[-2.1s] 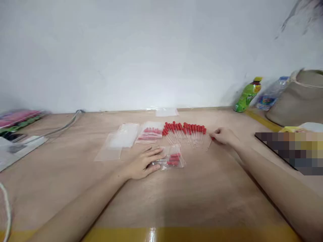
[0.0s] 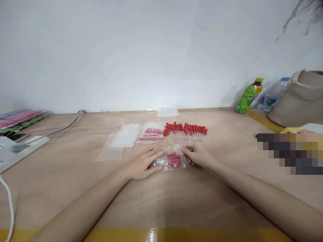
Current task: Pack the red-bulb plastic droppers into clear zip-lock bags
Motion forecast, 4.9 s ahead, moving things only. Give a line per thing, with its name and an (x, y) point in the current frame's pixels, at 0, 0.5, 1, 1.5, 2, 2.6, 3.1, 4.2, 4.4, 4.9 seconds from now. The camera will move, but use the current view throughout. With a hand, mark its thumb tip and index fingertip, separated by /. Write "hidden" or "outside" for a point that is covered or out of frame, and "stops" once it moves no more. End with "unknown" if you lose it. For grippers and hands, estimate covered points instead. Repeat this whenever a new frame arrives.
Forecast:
clear zip-lock bag: (170, 158) (170, 158) (170, 158) (170, 158) (171, 160) (174, 161) (172, 160) (172, 160) (172, 161) (178, 129)
red-bulb dropper: (204, 136) (204, 135) (206, 136) (192, 142) (179, 151) (173, 155) hidden hidden hidden hidden
right hand: (179, 150)/(181, 154) (205, 129)/(205, 128) (205, 128)/(208, 129) (197, 134)/(202, 133) (184, 155)/(186, 151) (181, 154)/(184, 154) (184, 158)/(184, 160) (178, 155)/(180, 154) (179, 159)/(181, 160) (188, 123)/(187, 122)

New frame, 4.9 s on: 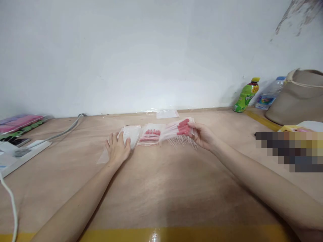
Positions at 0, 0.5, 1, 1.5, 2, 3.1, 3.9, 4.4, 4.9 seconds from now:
clear zip-lock bag: (177, 130) (152, 131) stops
clear zip-lock bag: (107, 154) (105, 155) (127, 139) (166, 162) (168, 161) (168, 159) (171, 159) (175, 159) (177, 158)
red-bulb dropper: (202, 136) (202, 136) (202, 136) (201, 136) hidden (178, 160) (172, 165) (174, 165) (176, 164)
left hand: (128, 138)/(122, 133) (125, 143)/(121, 144) (120, 138)/(121, 139) (171, 175)/(177, 160) (167, 175)/(175, 165) (166, 170)/(172, 152) (166, 173)/(173, 159) stops
right hand: (187, 124)/(186, 123) (150, 136)/(151, 134) (183, 154)/(185, 157) (201, 130)/(203, 129) unknown

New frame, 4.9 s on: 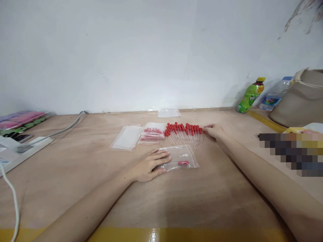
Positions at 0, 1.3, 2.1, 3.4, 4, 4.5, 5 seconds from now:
red-bulb dropper: (203, 134) (179, 161) hidden hidden hidden hidden hidden
red-bulb dropper: (200, 135) (200, 135) (201, 135) (179, 157) hidden hidden hidden
red-bulb dropper: hidden (197, 133) (197, 133) (197, 133) (197, 133) (199, 132) (201, 139)
right hand: (202, 127)/(204, 129) (186, 159)/(191, 163) (201, 128)/(203, 128) (194, 154)/(189, 156) (197, 154)/(191, 155) (196, 125)/(197, 126) (205, 127)/(207, 129)

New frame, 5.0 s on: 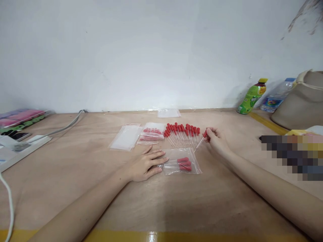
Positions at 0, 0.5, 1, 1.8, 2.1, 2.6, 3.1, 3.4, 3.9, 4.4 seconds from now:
red-bulb dropper: (201, 141) (191, 152) (186, 156) hidden hidden hidden hidden hidden hidden hidden
red-bulb dropper: (198, 135) (198, 135) (198, 135) (201, 136) (203, 133) (204, 145) (191, 155) (182, 157) hidden hidden
right hand: (206, 128)/(207, 130) (198, 147)/(199, 147) (196, 155)/(195, 152) (197, 130)/(201, 131) (201, 126)/(203, 128) (210, 135)/(213, 135) (196, 156)/(197, 153) (190, 156)/(191, 155) (189, 155)/(185, 157) (200, 156)/(188, 149)

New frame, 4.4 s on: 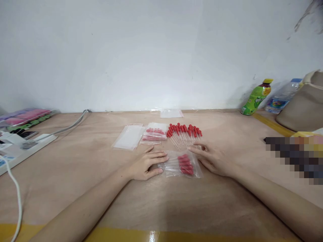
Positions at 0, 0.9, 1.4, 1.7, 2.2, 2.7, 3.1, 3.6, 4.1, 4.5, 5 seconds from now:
clear zip-lock bag: (179, 164) (174, 170) (145, 168) (157, 161) (138, 132) (141, 135) stops
clear zip-lock bag: (129, 137) (128, 135) (121, 137) (121, 137) (121, 138) (145, 161) (171, 157) (174, 158) (177, 159) stops
red-bulb dropper: hidden hidden hidden hidden hidden hidden (200, 136) (201, 136) (206, 135) (205, 134) (209, 134)
left hand: (162, 171)/(170, 158) (136, 140)/(138, 135) (128, 139)/(128, 137) (127, 139)/(128, 142) (128, 144)/(126, 146) (140, 161)/(144, 165) (165, 172)/(172, 163) unknown
right hand: (203, 157)/(191, 150) (196, 174)/(182, 174) (163, 167)/(156, 170) (164, 150)/(167, 152) (144, 124)/(141, 123) (182, 137)/(181, 138) (199, 132)/(203, 131) (197, 135)/(199, 134) (202, 130)/(205, 131) (202, 130)/(204, 130) (208, 129)/(211, 128)

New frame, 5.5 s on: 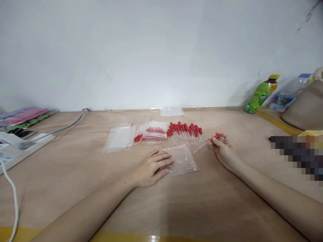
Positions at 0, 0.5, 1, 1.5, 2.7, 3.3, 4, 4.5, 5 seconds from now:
clear zip-lock bag: (178, 160) (179, 160) (179, 163) (179, 161) (183, 164) stops
red-bulb dropper: (209, 142) (191, 156) (184, 164) (182, 162) (184, 171) (184, 170) (184, 171) (184, 171) (184, 173)
red-bulb dropper: (201, 135) (201, 135) (201, 135) (201, 135) (201, 135) (203, 134) (198, 154) (186, 165) (183, 170)
left hand: (168, 170)/(175, 160) (169, 171)/(175, 156) (170, 174)/(177, 159) (170, 175)/(177, 156) (168, 179)/(167, 167) (168, 173)/(175, 167) (168, 173)/(177, 160) (168, 174)/(175, 158) (168, 172)/(176, 166)
right hand: (212, 138)/(217, 135) (199, 157)/(198, 154) (191, 169)/(192, 167) (191, 161)/(190, 164) (201, 133)/(205, 133) (198, 130)/(202, 129) (203, 149)/(206, 147) (195, 165)/(195, 164) (201, 136)/(201, 138)

